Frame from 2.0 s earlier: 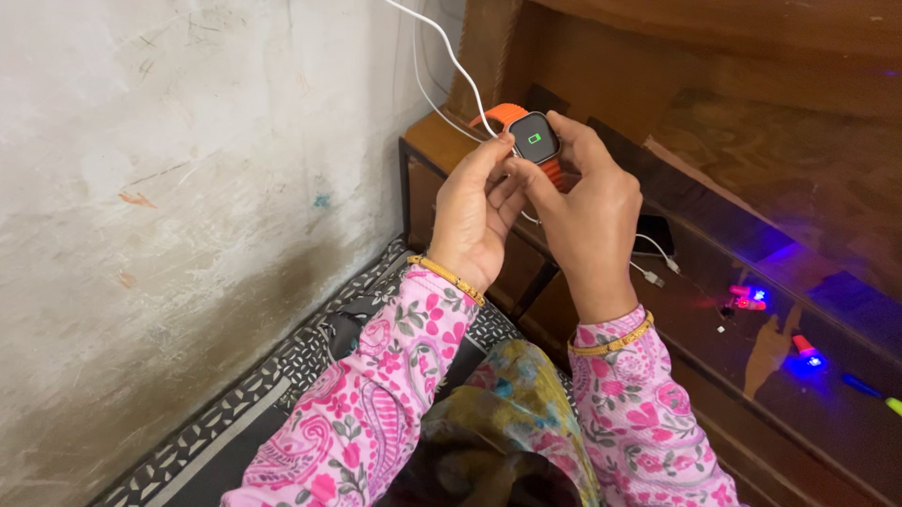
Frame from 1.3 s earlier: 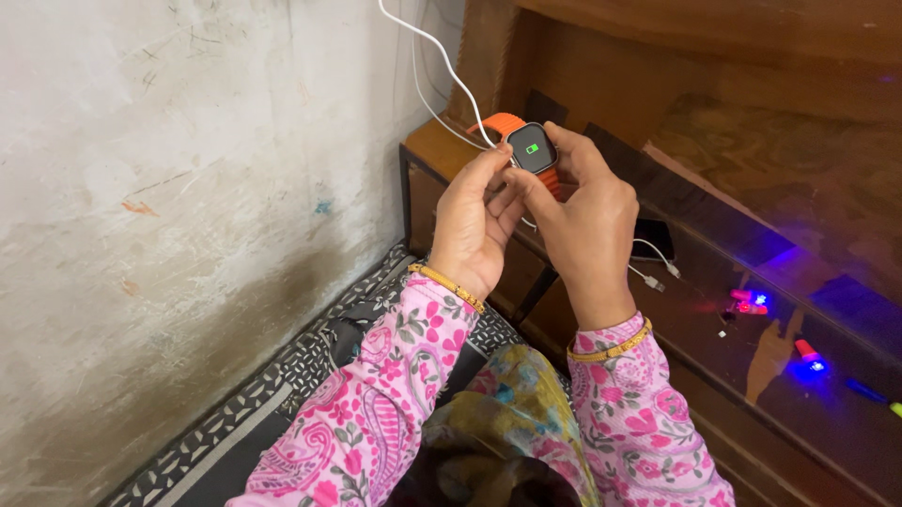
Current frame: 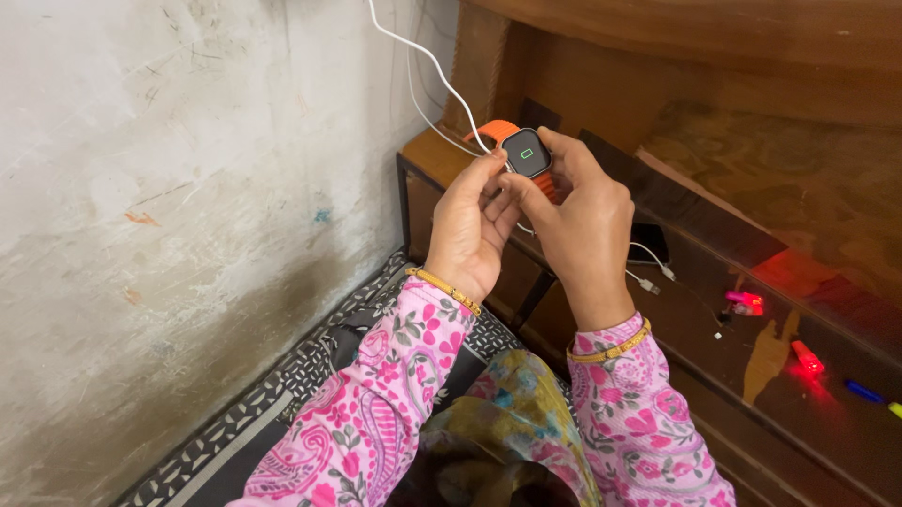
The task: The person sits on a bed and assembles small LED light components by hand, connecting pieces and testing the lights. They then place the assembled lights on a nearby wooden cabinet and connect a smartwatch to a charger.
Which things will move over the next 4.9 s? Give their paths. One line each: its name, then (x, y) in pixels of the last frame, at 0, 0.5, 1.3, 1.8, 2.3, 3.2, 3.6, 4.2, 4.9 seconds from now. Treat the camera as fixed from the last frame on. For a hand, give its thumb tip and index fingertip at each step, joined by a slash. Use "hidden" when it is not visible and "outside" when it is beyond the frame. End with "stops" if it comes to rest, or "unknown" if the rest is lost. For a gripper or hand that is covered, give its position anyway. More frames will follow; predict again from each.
smartwatch with orange strap: (526, 154) (525, 154) (526, 154) (528, 155) (529, 154) (529, 155) (535, 139) (571, 18) (549, 67)
white watch charging cable: (447, 83) (444, 84) (446, 84) (447, 85) (447, 81) (447, 80) (444, 61) outside outside
left hand: (489, 153)/(496, 159) (490, 153)/(496, 159) (492, 154)/(497, 158) (492, 155)/(497, 159) (490, 156)/(498, 155) (492, 155)/(499, 153) (492, 140)/(504, 139) (518, 34)/(530, 30) (512, 71)/(515, 68)
right hand: (512, 177)/(547, 132) (511, 176)/(545, 133) (511, 176)/(546, 132) (510, 178)/(547, 132) (511, 180)/(548, 132) (513, 181)/(549, 133) (520, 165)/(557, 115) (562, 49)/outside (534, 99)/(570, 29)

